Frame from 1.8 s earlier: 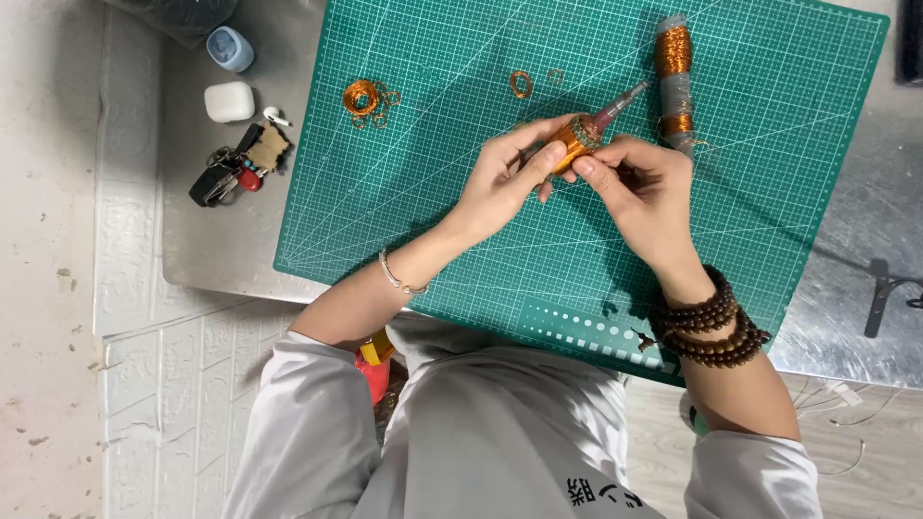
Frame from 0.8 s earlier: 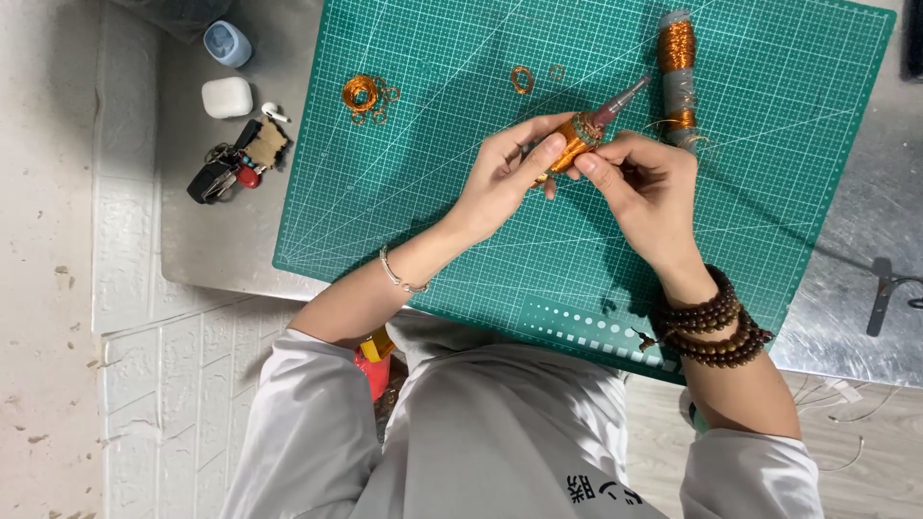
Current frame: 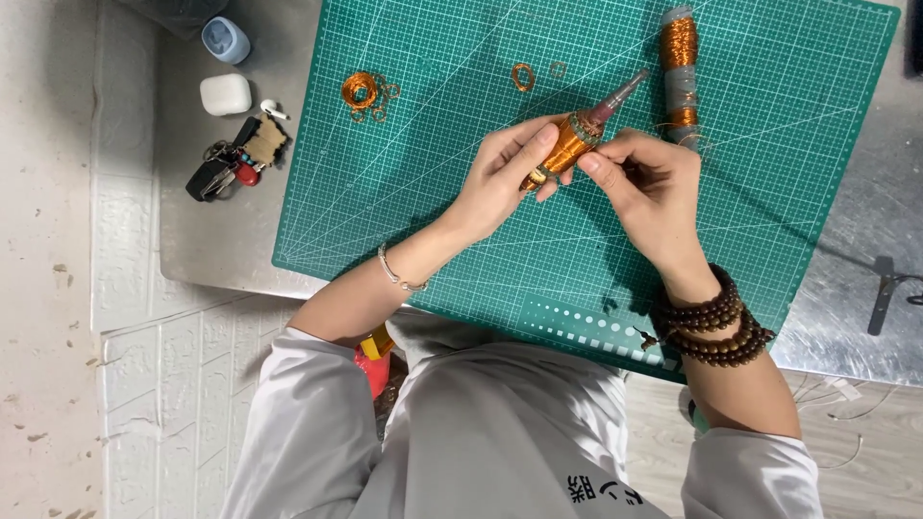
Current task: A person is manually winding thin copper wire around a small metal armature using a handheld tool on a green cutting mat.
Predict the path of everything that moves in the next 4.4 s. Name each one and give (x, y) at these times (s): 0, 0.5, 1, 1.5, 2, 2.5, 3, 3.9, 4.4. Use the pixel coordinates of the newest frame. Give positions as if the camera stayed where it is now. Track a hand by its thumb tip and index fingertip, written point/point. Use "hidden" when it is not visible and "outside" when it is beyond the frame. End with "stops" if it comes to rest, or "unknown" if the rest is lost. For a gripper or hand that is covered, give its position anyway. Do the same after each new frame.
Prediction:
left hand: (553, 136)/(584, 117) (561, 150)/(586, 125) (565, 143)/(587, 115) (564, 150)/(584, 120) (558, 144)/(587, 118) (566, 150)/(589, 123) (562, 147)/(585, 121) (561, 148)/(587, 123) (571, 162)/(589, 132)

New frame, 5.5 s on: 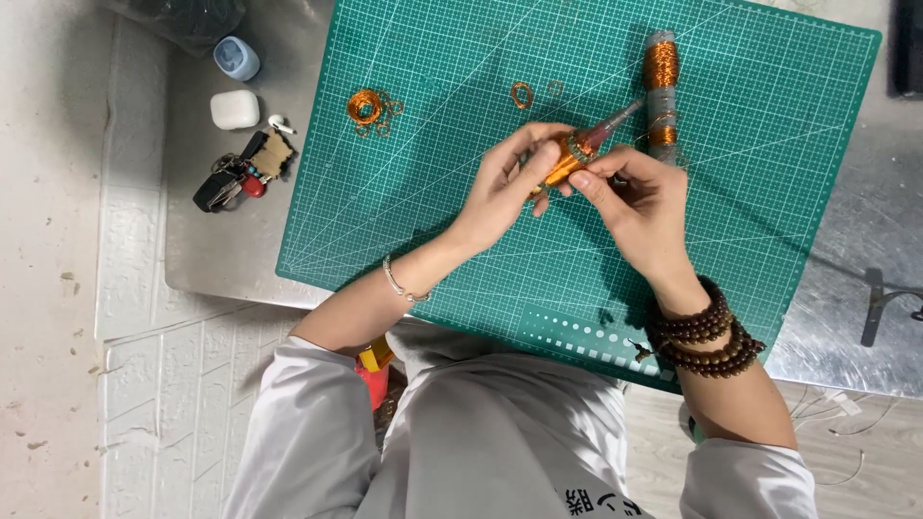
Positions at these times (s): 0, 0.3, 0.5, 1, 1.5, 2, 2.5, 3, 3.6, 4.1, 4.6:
copper-wound armature with metal shaft: (574, 151) (574, 150) (574, 150) (574, 153) (574, 146) (571, 150) (573, 150) (575, 148) (572, 150) (580, 160) (586, 167)
gray spool of copper wire: (662, 99) (662, 99) (662, 99) (662, 99) (654, 97) (640, 99) (619, 101) stops
left hand: (556, 151)/(578, 131) (565, 166)/(580, 138) (553, 159)/(579, 144) (565, 167)/(587, 149) (546, 151)/(581, 135) (553, 155)/(580, 136) (540, 147)/(580, 139) (552, 158)/(583, 134) (573, 182)/(571, 138) (578, 193)/(574, 137) (584, 193)/(580, 145)
right hand: (565, 169)/(571, 176) (573, 166)/(578, 175) (579, 165)/(582, 176) (575, 166)/(582, 177) (577, 159)/(581, 173) (573, 168)/(579, 180) (576, 166)/(581, 178) (580, 167)/(585, 176) (576, 169)/(579, 175) (574, 182)/(604, 105) (572, 183)/(597, 142)

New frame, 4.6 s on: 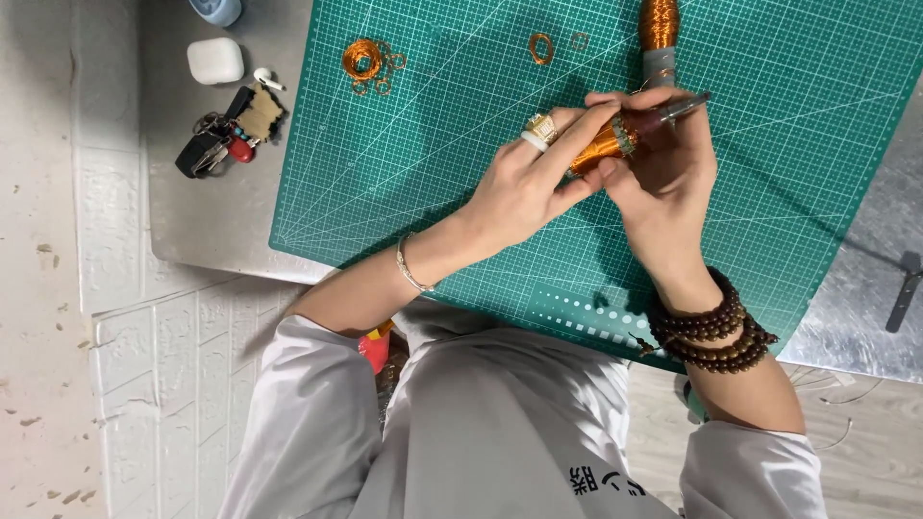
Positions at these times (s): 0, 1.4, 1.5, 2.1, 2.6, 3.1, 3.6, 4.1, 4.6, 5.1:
copper-wound armature with metal shaft: (613, 137) (582, 105) (586, 104) (571, 98) (573, 106) (578, 113) stops
left hand: (605, 164)/(606, 110) (586, 131)/(599, 86) (570, 111)/(600, 74) (565, 106)/(591, 59) (580, 128)/(585, 76) (586, 135)/(591, 80) (575, 121)/(593, 71) (562, 113)/(599, 68) stops
right hand: (600, 157)/(631, 108) (616, 133)/(608, 136) (621, 130)/(613, 137) (650, 120)/(638, 127) (613, 136)/(623, 107) (602, 138)/(599, 146) (619, 137)/(615, 141) (617, 135)/(611, 137) (623, 132)/(620, 136) (632, 128)/(626, 139)

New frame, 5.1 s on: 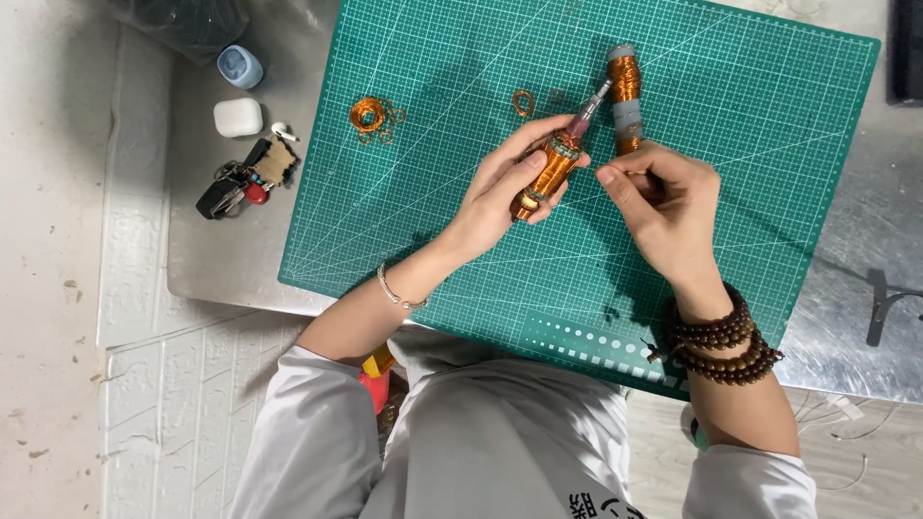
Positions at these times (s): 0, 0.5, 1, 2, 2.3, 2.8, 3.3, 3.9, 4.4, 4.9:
left hand: (539, 160)/(573, 122) (541, 163)/(574, 122) (535, 151)/(565, 114) (534, 170)/(577, 139) (535, 168)/(578, 135) (533, 163)/(572, 140) (550, 160)/(584, 136) (538, 151)/(572, 141) (549, 152)/(582, 141) (555, 155)/(579, 142)
right hand: (604, 168)/(600, 176) (607, 165)/(605, 175) (606, 166)/(613, 184) (588, 171)/(585, 178) (584, 172)/(582, 175) (587, 169)/(585, 172) (582, 174)/(580, 181) (582, 175)/(580, 178) (584, 173)/(582, 176) (580, 175)/(578, 185)

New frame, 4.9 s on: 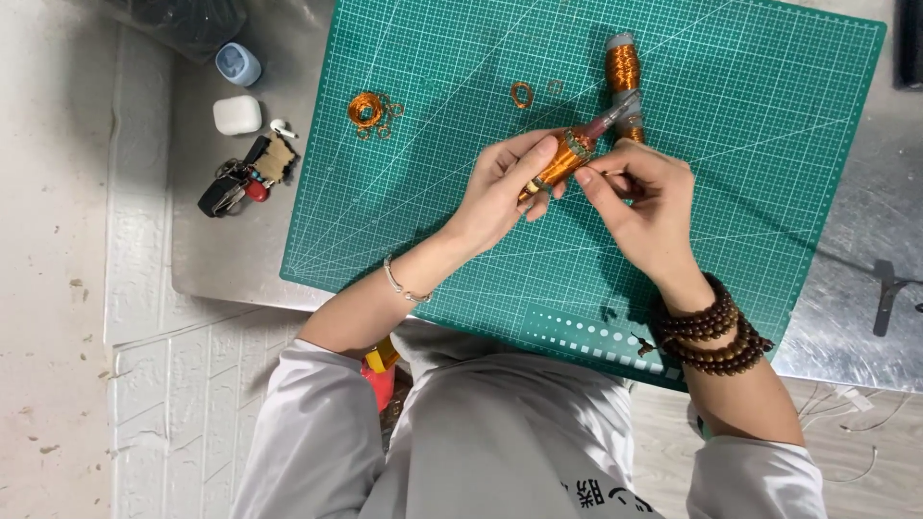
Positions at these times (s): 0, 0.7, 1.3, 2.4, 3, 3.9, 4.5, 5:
left hand: (554, 146)/(579, 133) (546, 140)/(581, 143) (550, 139)/(579, 133) (550, 151)/(565, 151) (548, 146)/(578, 121) (555, 161)/(586, 134) (546, 152)/(582, 136) (562, 165)/(589, 142)

